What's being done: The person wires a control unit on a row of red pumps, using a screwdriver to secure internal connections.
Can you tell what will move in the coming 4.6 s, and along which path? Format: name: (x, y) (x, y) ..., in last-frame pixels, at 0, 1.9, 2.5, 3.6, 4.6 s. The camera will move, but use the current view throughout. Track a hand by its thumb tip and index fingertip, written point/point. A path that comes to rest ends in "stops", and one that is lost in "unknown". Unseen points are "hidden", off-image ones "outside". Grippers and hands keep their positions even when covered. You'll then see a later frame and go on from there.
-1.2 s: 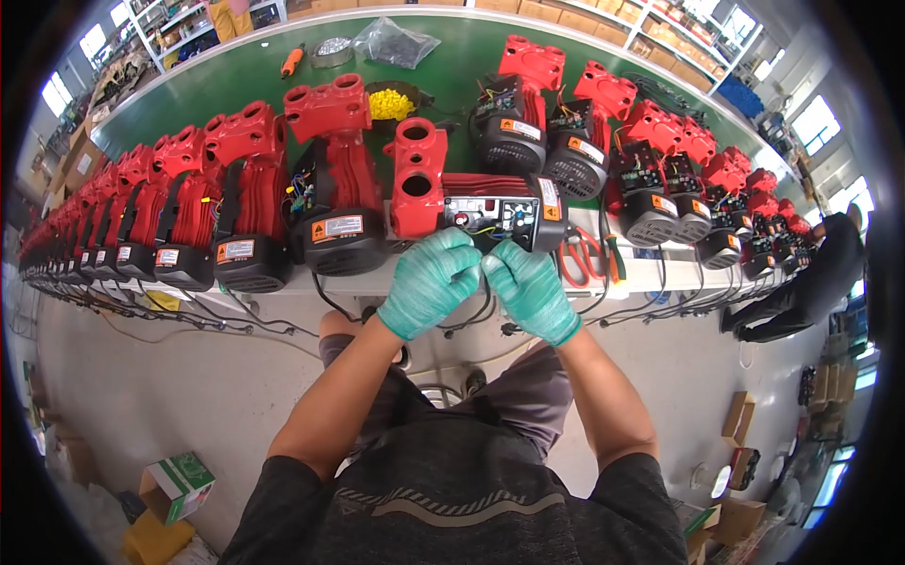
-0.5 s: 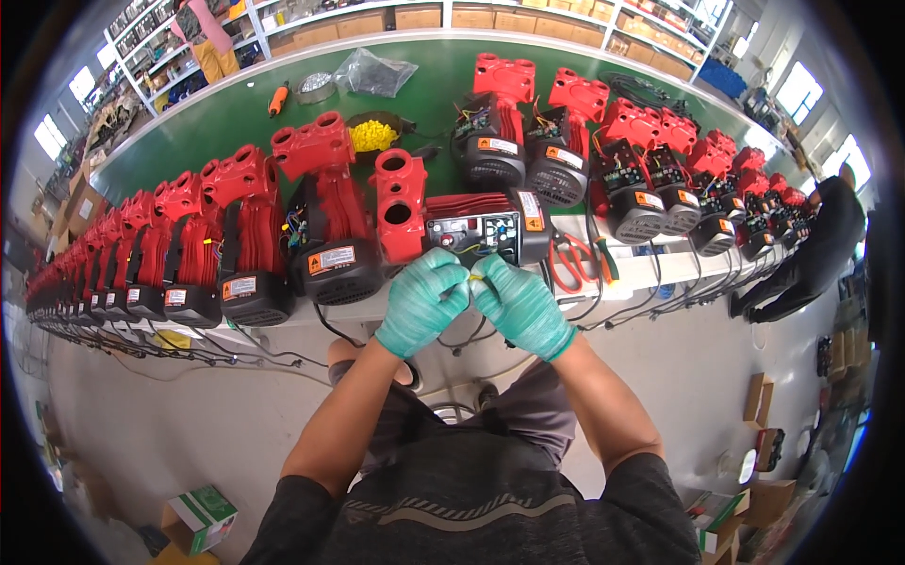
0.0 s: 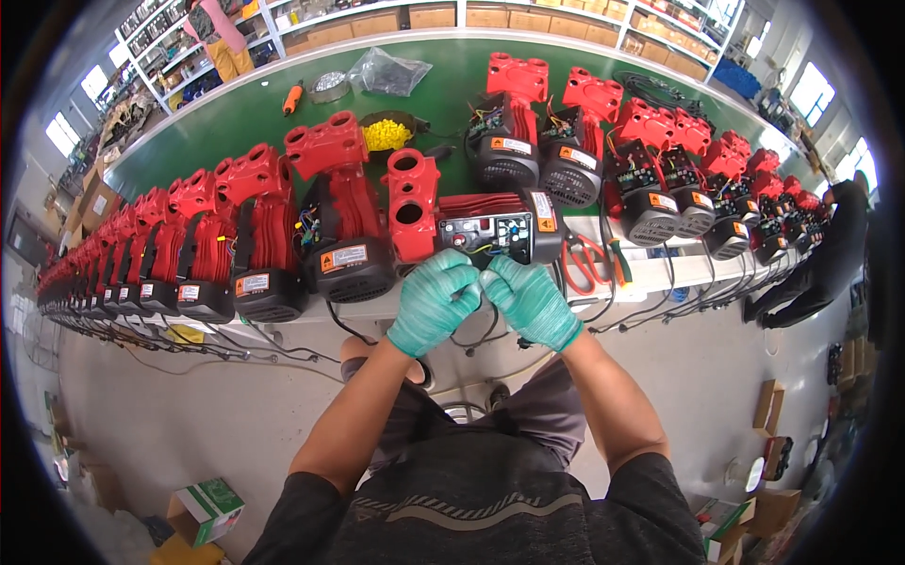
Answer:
red pump with black motor cover: (474, 223) (450, 213) (442, 198) stops
red-handled scissors: (581, 257) (581, 257) (581, 257) (581, 257) (569, 242)
left hand: (477, 288)/(478, 282) (410, 176)/(401, 120) (427, 150)/(433, 98) (390, 142)/(388, 99) (503, 283)/(515, 253)
right hand: (486, 277)/(492, 281) (466, 297)/(511, 233) (423, 297)/(462, 236) (450, 286)/(446, 232) (565, 271)/(570, 248)

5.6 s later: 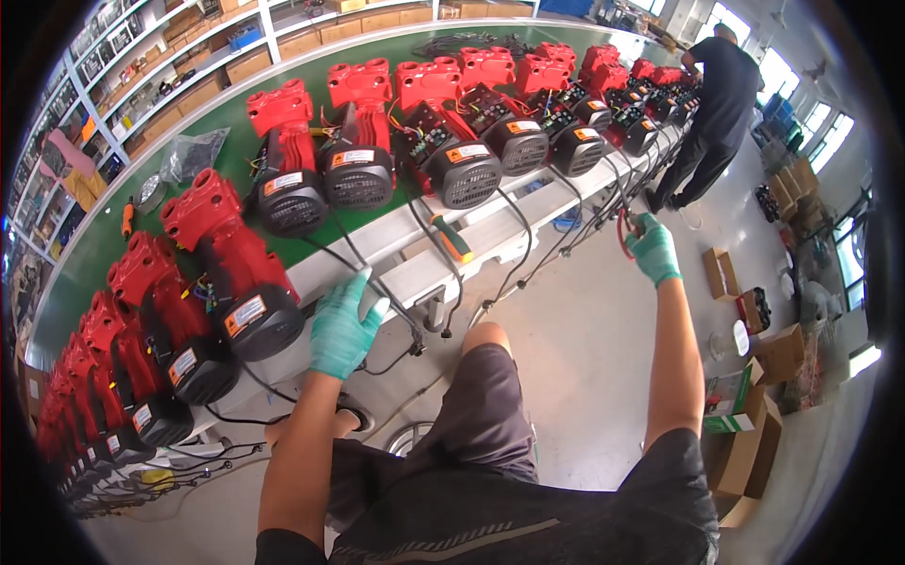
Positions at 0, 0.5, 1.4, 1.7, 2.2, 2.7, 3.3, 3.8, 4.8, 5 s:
red pump with black motor cover: (358, 134) (358, 134) (358, 134) (358, 134) (358, 134) (358, 134) (358, 134) (358, 134) (348, 115) (343, 110)
red-handled scissors: (625, 226) (597, 178) stops
green and orange screwdriver: (448, 236) (448, 236) (448, 236) (448, 236) (437, 228) (610, 244) (570, 207) (547, 182) stops
left hand: (382, 305)/(364, 268) (414, 404)/(413, 401) (498, 437)/(504, 437) (467, 393)/(466, 394) (358, 275)/(337, 252) (352, 267)/(325, 255) (372, 265)/(344, 260) (367, 207)/(344, 155) (384, 169)/(375, 131) (384, 157)/(375, 120)
right hand: (627, 235)/(629, 220) (610, 176)/(605, 165) (629, 187)/(627, 177) (621, 169)/(619, 160) (445, 252)/(434, 228) (618, 258)/(603, 245) (573, 218)/(561, 202) (549, 188)/(547, 172) (446, 210)/(431, 169) (446, 213)/(430, 173)

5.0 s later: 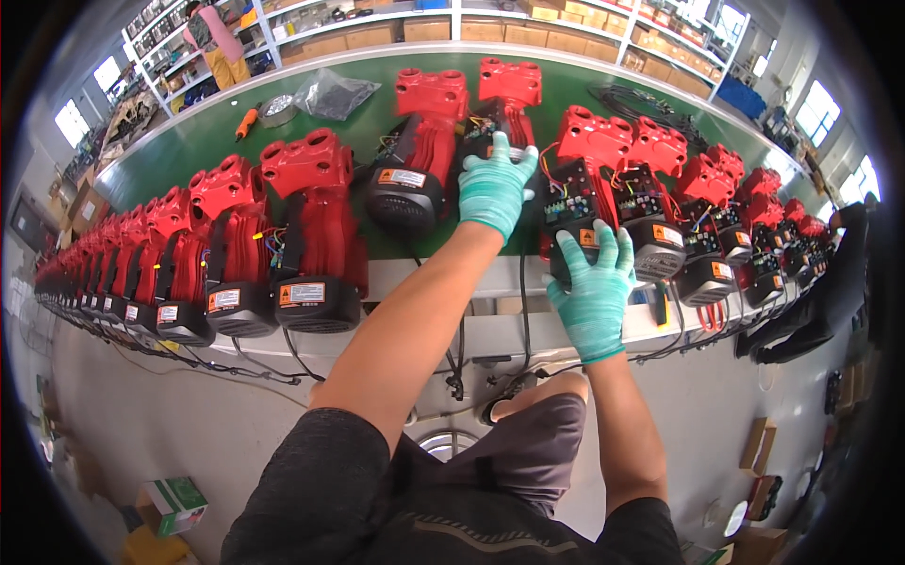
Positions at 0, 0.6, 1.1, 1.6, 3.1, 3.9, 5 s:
red pump with black motor cover: (417, 150) (415, 148) (422, 182) (449, 250) (445, 266) stops
left hand: (524, 194)/(531, 152) (386, 157)/(363, 151) (414, 212)/(382, 200) (502, 341)/(456, 293) (399, 226)/(362, 184) (417, 253)/(376, 207) (449, 299)/(450, 288)
right hand: (556, 283)/(561, 238) (412, 186)/(433, 168) (435, 225)/(454, 200) (525, 260)/(515, 243) (557, 227)/(547, 209) (536, 239)/(542, 223) (463, 335)/(466, 317)

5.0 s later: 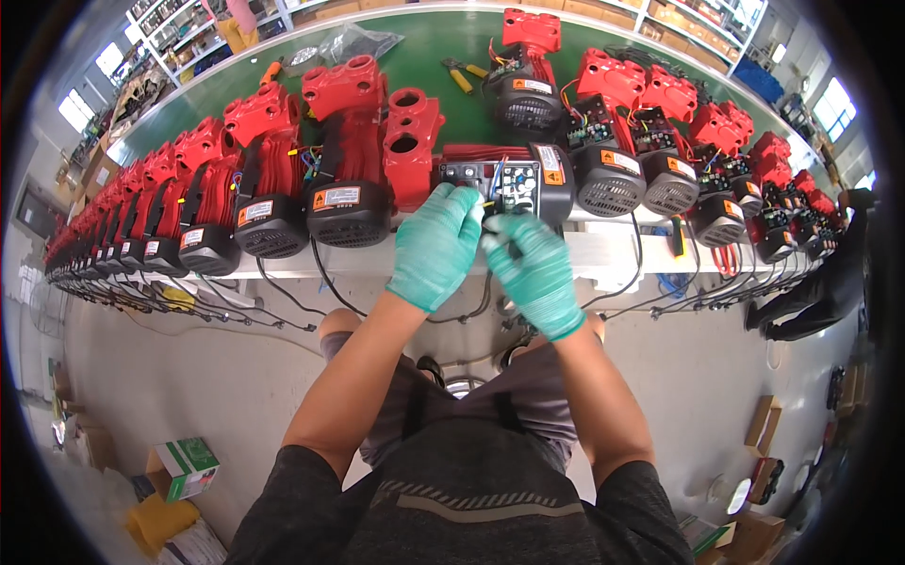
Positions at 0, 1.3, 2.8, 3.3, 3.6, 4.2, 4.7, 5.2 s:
left hand: (475, 210)/(476, 199) (494, 207)/(492, 199) (510, 231)/(509, 218) stops
right hand: (489, 244)/(492, 226) (523, 234)/(525, 226) (527, 249)/(534, 234) (532, 256)/(541, 229) (535, 227)/(529, 239) (546, 247)/(539, 235) (550, 237)/(541, 248) (535, 242)/(535, 232)

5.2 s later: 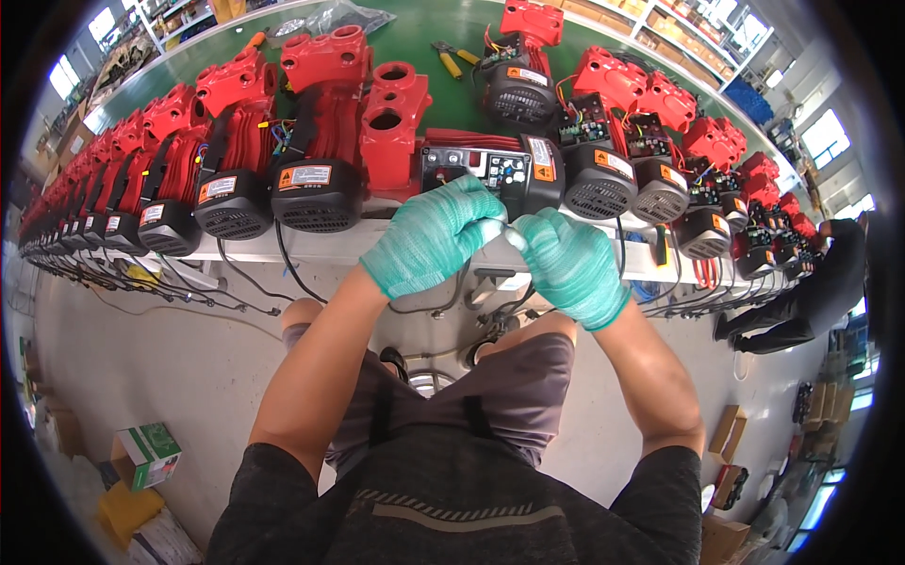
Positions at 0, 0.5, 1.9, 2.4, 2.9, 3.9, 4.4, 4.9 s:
green and orange screwdriver: (660, 244) (660, 244) (660, 244) (661, 242) (710, 311) (618, 291) (575, 283) (578, 266)
left hand: (494, 227)/(496, 214) (493, 227)/(495, 214) (481, 222)/(481, 210) (462, 212)/(459, 204) (465, 208)/(466, 196) (480, 201)/(486, 185) stops
right hand: (522, 241)/(523, 230) (520, 244)/(535, 212) (498, 216)/(505, 220) (659, 241)/(672, 237) (707, 309)/(718, 298) (635, 334)/(689, 316) (549, 339)/(621, 295) (574, 312)/(615, 260)

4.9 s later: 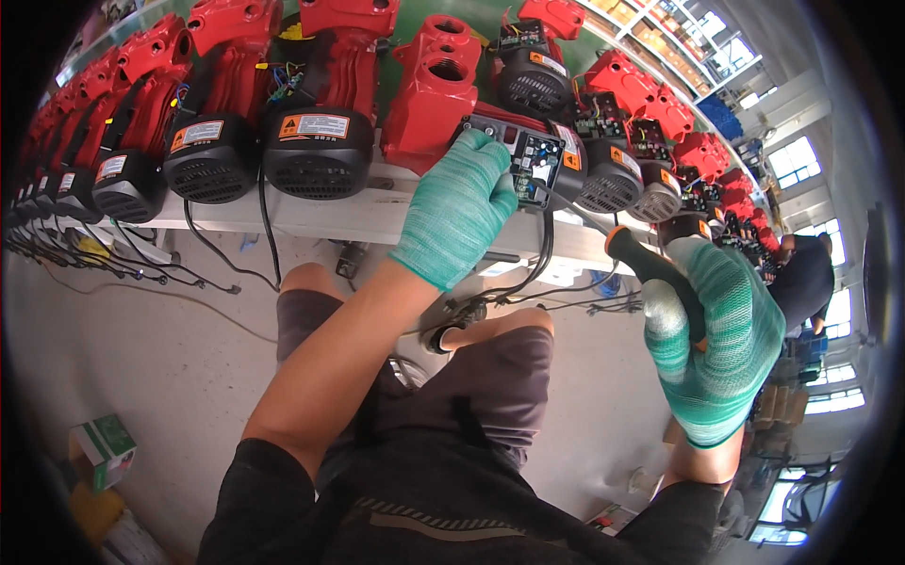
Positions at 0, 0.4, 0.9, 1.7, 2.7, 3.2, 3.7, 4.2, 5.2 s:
green and orange screwdriver: (636, 256) (646, 259) (645, 272) (650, 270) (641, 273) stops
right hand: (634, 300)/(680, 254) (653, 303)/(688, 252) (656, 297)/(676, 269) (661, 298)/(682, 267) (656, 302)/(680, 274) (647, 301)/(676, 269) (638, 309)/(669, 266) (635, 310)/(673, 274) (634, 305)/(669, 281)

